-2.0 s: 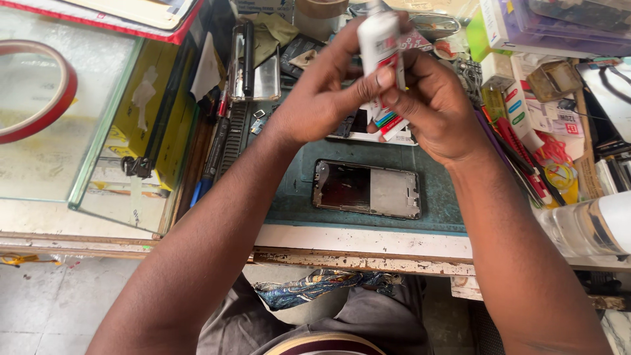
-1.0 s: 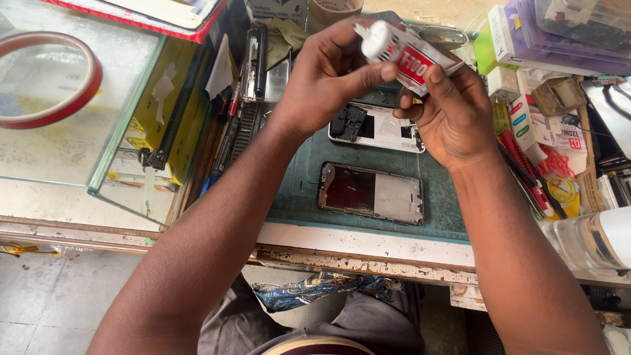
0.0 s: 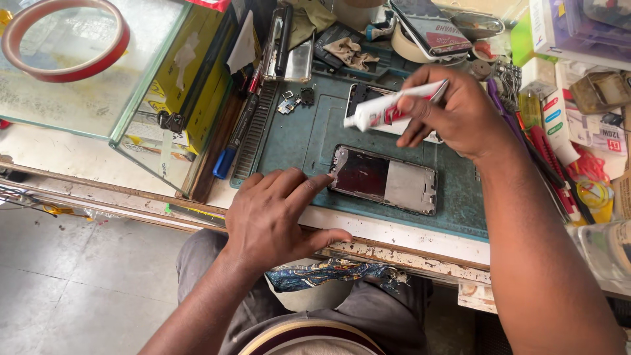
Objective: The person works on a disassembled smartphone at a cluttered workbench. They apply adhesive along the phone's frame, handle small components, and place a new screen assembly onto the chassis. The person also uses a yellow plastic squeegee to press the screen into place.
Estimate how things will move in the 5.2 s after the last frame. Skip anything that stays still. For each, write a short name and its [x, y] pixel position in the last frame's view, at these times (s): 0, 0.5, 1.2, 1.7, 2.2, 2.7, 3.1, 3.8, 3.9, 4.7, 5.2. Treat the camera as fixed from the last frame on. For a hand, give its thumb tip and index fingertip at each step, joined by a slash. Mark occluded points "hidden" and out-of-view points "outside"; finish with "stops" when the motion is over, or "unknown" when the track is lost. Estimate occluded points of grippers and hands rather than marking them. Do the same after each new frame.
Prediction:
white and red T-7000 glue tube: [396, 107] [388, 129] stops
left hand: [349, 237]/[325, 179] [346, 223]/[321, 182] stops
right hand: [407, 101]/[402, 95] [390, 133]/[382, 123] [387, 138]/[378, 129] [386, 138]/[378, 129] [387, 137]/[379, 128] [387, 139]/[380, 129] [387, 139]/[380, 129] stops

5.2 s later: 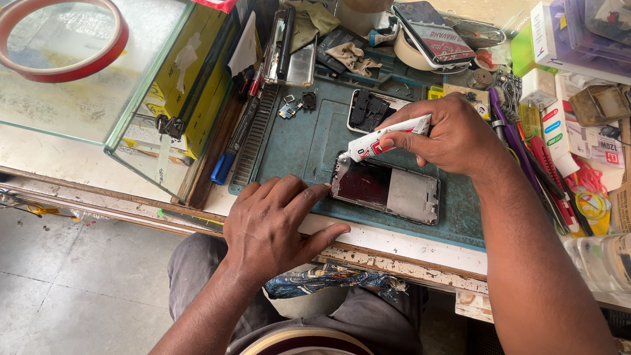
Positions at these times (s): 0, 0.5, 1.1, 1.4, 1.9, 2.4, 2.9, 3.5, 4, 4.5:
white and red T-7000 glue tube: [387, 138] [389, 136] [389, 135] [387, 136] [385, 150] [388, 159] [386, 160] [394, 161] [391, 162] [389, 167]
right hand: [387, 141]/[380, 131] [388, 139]/[381, 130] [387, 137]/[382, 128] [387, 139]/[381, 127] [387, 150]/[387, 137] [384, 161]/[391, 146] [381, 161]/[391, 149] [389, 160]/[398, 153] [388, 162]/[395, 152] [384, 167]/[394, 156]

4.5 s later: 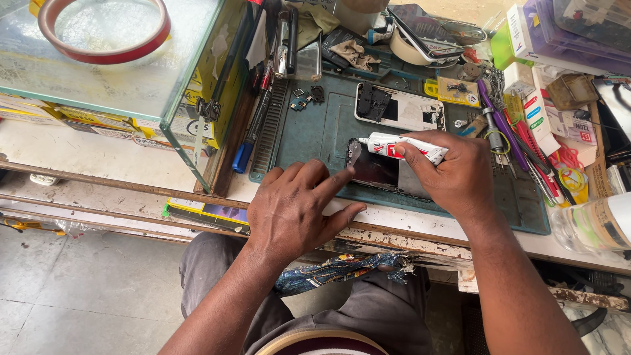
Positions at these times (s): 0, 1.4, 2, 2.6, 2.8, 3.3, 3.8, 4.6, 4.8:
white and red T-7000 glue tube: [404, 148] [425, 154] [443, 160] [459, 163] [465, 166] [477, 170] [487, 174] [478, 174] [477, 177]
right hand: [400, 147]/[407, 138] [424, 153]/[429, 143] [441, 158]/[448, 146] [456, 163]/[464, 153] [461, 164]/[470, 156] [474, 168]/[483, 160] [483, 171]/[495, 165] [475, 170]/[491, 165] [473, 174]/[488, 168]

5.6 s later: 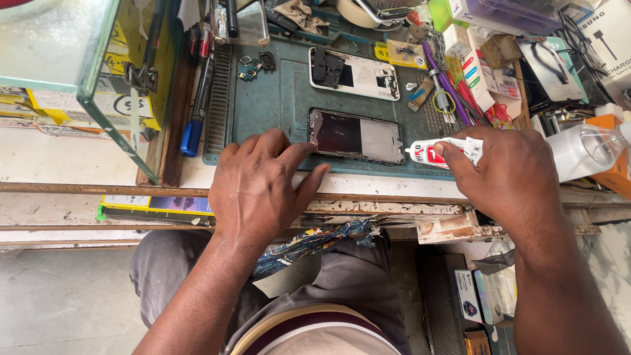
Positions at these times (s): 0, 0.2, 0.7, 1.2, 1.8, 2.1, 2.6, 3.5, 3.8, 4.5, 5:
white and red T-7000 glue tube: [445, 153] [446, 155] [449, 157] [467, 147] [389, 138] [372, 136] [366, 135] stops
left hand: [323, 170]/[304, 153] [322, 169]/[304, 153] [323, 169]/[305, 150] [322, 171]/[308, 147] [319, 174]/[296, 160] stops
right hand: [442, 150]/[453, 144] [444, 151]/[451, 141] [446, 153]/[464, 141] [469, 141]/[467, 139] [393, 139]/[386, 130] [373, 131]/[367, 128] [365, 131]/[361, 128] stops

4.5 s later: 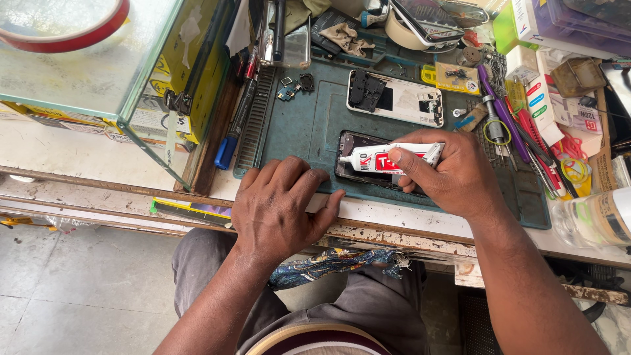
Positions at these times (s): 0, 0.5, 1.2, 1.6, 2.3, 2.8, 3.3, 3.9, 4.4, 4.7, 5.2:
white and red T-7000 glue tube: [394, 159] [394, 160] [393, 160] [392, 160] [392, 165] [392, 165] [393, 166] [392, 170] [393, 171] [396, 172] [401, 169]
left hand: [339, 194]/[318, 184] [340, 194]/[318, 183] [355, 202]/[319, 172] [356, 203]/[321, 171] [355, 203]/[321, 170] [356, 203]/[320, 170] [356, 203]/[320, 171] [355, 202]/[320, 170] [355, 201]/[320, 170] [354, 202]/[320, 170] [355, 201]/[328, 138]
right hand: [395, 155]/[392, 151] [395, 154]/[391, 154] [394, 156]/[392, 153] [394, 155]/[392, 154] [391, 162]/[393, 156] [391, 161]/[392, 156] [391, 163]/[392, 157] [391, 166]/[392, 159] [392, 170]/[394, 163] [396, 168]/[397, 166] [400, 166]/[402, 164]

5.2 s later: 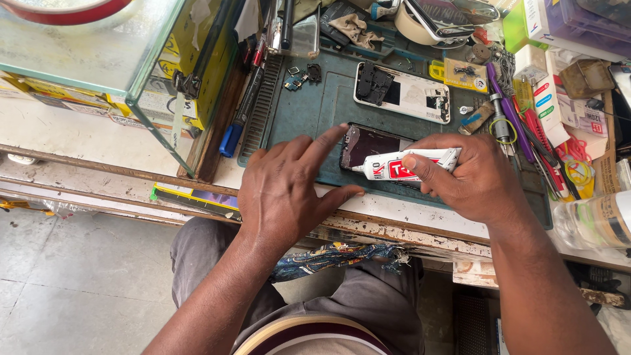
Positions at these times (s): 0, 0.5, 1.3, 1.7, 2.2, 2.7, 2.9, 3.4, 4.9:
white and red T-7000 glue tube: [408, 165] [415, 164] [434, 168] [446, 172] [463, 176] [478, 183] [483, 185] [494, 191] [554, 168]
left hand: [361, 195]/[337, 130] [358, 192]/[343, 150] [357, 191]/[346, 145] [357, 189]/[346, 147] [360, 188]/[348, 147] [362, 189]/[349, 148] [361, 190]/[348, 147] [360, 190]/[346, 150] [361, 193]/[348, 153]
right hand: [407, 162]/[409, 160] [415, 162]/[416, 157] [435, 165]/[431, 161] [447, 168]/[444, 163] [464, 174]/[461, 170] [484, 180]/[476, 171] [488, 184]/[481, 176] [502, 191]/[495, 181] [573, 178]/[560, 160]

